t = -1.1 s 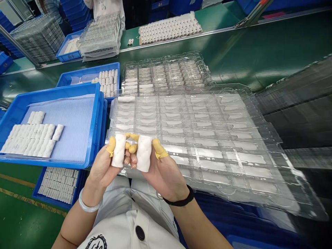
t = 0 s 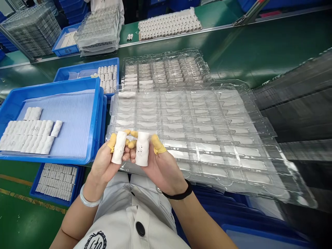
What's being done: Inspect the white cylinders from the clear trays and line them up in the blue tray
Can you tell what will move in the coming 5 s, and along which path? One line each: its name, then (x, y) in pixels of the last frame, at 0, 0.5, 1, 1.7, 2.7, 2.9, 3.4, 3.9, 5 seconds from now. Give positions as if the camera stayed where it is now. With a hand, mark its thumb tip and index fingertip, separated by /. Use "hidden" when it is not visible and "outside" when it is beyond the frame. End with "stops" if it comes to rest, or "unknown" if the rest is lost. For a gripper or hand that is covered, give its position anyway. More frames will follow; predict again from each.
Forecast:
white cylinder: (119, 147) (118, 147) (119, 147) (120, 146) (119, 146) (120, 145) (119, 145) (119, 146) (123, 141)
white cylinder: (142, 149) (139, 151) (140, 149) (140, 149) (141, 151) (140, 149) (139, 149) (140, 151) (134, 151)
left hand: (116, 131)/(130, 140) (125, 143)/(129, 134) (115, 130)/(129, 135) (114, 133)/(127, 139) (117, 130)/(130, 137) (115, 132)/(127, 140) (115, 131)/(127, 138) (114, 130)/(129, 139) (120, 133)/(123, 125)
right hand: (151, 130)/(129, 135) (149, 132)/(129, 138) (144, 137)/(131, 140) (148, 133)/(132, 134) (148, 134)/(134, 140) (149, 131)/(131, 136) (148, 132)/(133, 135) (148, 134)/(133, 137) (120, 149)/(125, 142)

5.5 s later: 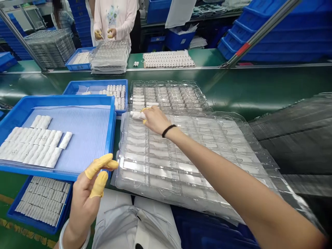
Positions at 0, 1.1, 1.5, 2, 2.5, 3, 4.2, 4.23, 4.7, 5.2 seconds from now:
white cylinder: (137, 116) (134, 126) (138, 126) stops
white cylinder: (140, 113) (138, 119) stops
white cylinder: (65, 140) (69, 138) (73, 140) (78, 131) (140, 180) (167, 188) (162, 184) (163, 184) (159, 182) (168, 185)
white cylinder: (54, 157) (56, 160) (56, 160) (57, 159) (115, 225) (128, 190) (138, 174) (137, 174) (136, 175) (139, 177)
left hand: (103, 172)/(109, 157) (71, 146)/(67, 142) (73, 149)/(70, 145) (81, 143)/(77, 145) (145, 194)/(140, 205) (123, 167)/(130, 154) (144, 181)/(150, 168) (144, 181)/(150, 167) (142, 180)/(148, 167) (141, 165)/(147, 171)
right hand: (146, 119)/(142, 117) (140, 131)/(136, 125) (167, 154)/(158, 144) (151, 174)/(143, 168) (154, 164)/(141, 178) (157, 188)/(157, 184) (150, 181)/(150, 170) (150, 181)/(150, 170) (149, 182)/(149, 168) (169, 168)/(156, 178)

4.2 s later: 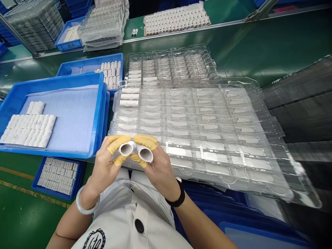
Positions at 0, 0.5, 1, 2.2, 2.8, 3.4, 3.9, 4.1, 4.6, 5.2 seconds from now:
white cylinder: (146, 154) (143, 153) (150, 154) (147, 148) (151, 156) (149, 149) (155, 152) (154, 153) (146, 148) (147, 150)
left hand: (127, 152)/(132, 139) (126, 151)/(130, 139) (126, 138)/(132, 143) (119, 141)/(129, 134) (125, 135)/(135, 146) (123, 136)/(135, 145) (125, 137)/(133, 140) (127, 138)/(134, 139) (120, 134)/(129, 139) (124, 136)/(131, 140)
right hand: (133, 152)/(132, 141) (133, 153)/(132, 140) (149, 138)/(138, 149) (144, 137)/(142, 140) (152, 134)/(140, 140) (159, 132)/(140, 134) (160, 131)/(146, 146) (159, 129)/(144, 143) (152, 134)/(138, 131) (153, 133)/(140, 138)

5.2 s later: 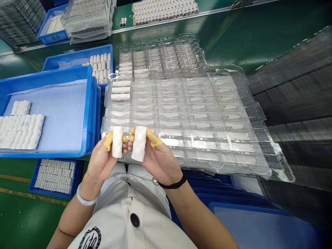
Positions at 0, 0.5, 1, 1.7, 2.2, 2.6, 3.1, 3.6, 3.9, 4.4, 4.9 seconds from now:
white cylinder: (139, 143) (139, 143) (138, 141) (139, 144) (137, 140) (138, 140) (133, 140) (118, 101) (117, 104) stops
white cylinder: (117, 142) (117, 144) (117, 141) (117, 141) (116, 140) (115, 139) (110, 136) (106, 103) (103, 109) (107, 109) (115, 111)
white cylinder: (39, 122) (39, 122) (39, 122) (39, 122) (39, 122) (39, 122) (39, 122) (39, 122) (39, 122) (46, 123) (69, 128)
white cylinder: (34, 140) (34, 140) (34, 140) (34, 140) (34, 140) (34, 140) (34, 140) (34, 140) (34, 140) (34, 140) (61, 143)
left hand: (116, 131)/(124, 135) (120, 133)/(125, 137) (113, 129)/(125, 134) (114, 129)/(126, 138) (109, 129)/(122, 134) (110, 129)/(125, 132) (115, 132)/(124, 127) (56, 150)/(59, 137) (30, 127)/(35, 122) (54, 124)/(39, 121) unknown
right hand: (144, 126)/(132, 132) (146, 126)/(134, 127) (148, 125)/(133, 126) (143, 128)/(133, 132) (150, 126)/(130, 123) (148, 125)/(133, 127) (117, 143)/(124, 133) (123, 103)/(121, 104) (119, 111)/(117, 107) (123, 112)/(120, 109) (119, 111)/(116, 110)

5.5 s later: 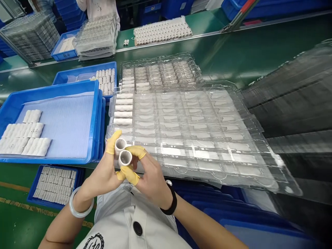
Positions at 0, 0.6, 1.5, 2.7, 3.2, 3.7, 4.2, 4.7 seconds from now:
white cylinder: (120, 146) (119, 161) (117, 157) (120, 152) (118, 151) (117, 151) (117, 153) (115, 150)
white cylinder: (126, 158) (131, 160) (130, 164) (138, 151) stops
left hand: (130, 167)/(120, 131) (120, 164)/(124, 147) (121, 159)/(123, 149) (112, 148)/(124, 143) (113, 141)/(125, 146) (113, 139)/(124, 148) (115, 141)/(123, 142) (115, 140)/(123, 148)
right hand: (122, 164)/(123, 158) (125, 163)/(123, 152) (128, 159)/(129, 153) (137, 139)/(134, 146) (140, 140)/(128, 146) (145, 134)/(124, 141) (139, 140)/(127, 145) (145, 137)/(128, 140)

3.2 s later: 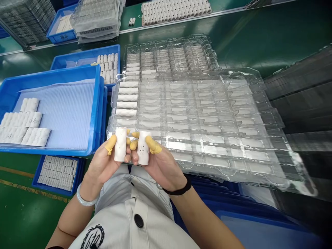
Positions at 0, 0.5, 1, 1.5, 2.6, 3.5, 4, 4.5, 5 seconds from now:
white cylinder: (120, 144) (119, 143) (119, 146) (118, 143) (118, 143) (119, 145) (117, 144) (121, 147) (115, 139)
white cylinder: (144, 148) (141, 148) (140, 148) (142, 147) (142, 150) (145, 149) (139, 149) (138, 149) (125, 135)
left hand: (115, 134)/(128, 139) (115, 132)/(128, 141) (118, 133)/(126, 134) (117, 132)/(126, 141) (117, 130)/(129, 144) (116, 131)/(127, 135) (114, 132)/(127, 136) (113, 130)/(126, 134) (112, 144)/(112, 130)
right hand: (146, 133)/(132, 139) (151, 127)/(128, 133) (145, 133)/(131, 139) (151, 130)/(132, 133) (151, 132)/(131, 137) (146, 140)/(138, 144) (147, 132)/(129, 133) (132, 145)/(128, 141) (112, 142)/(117, 138)

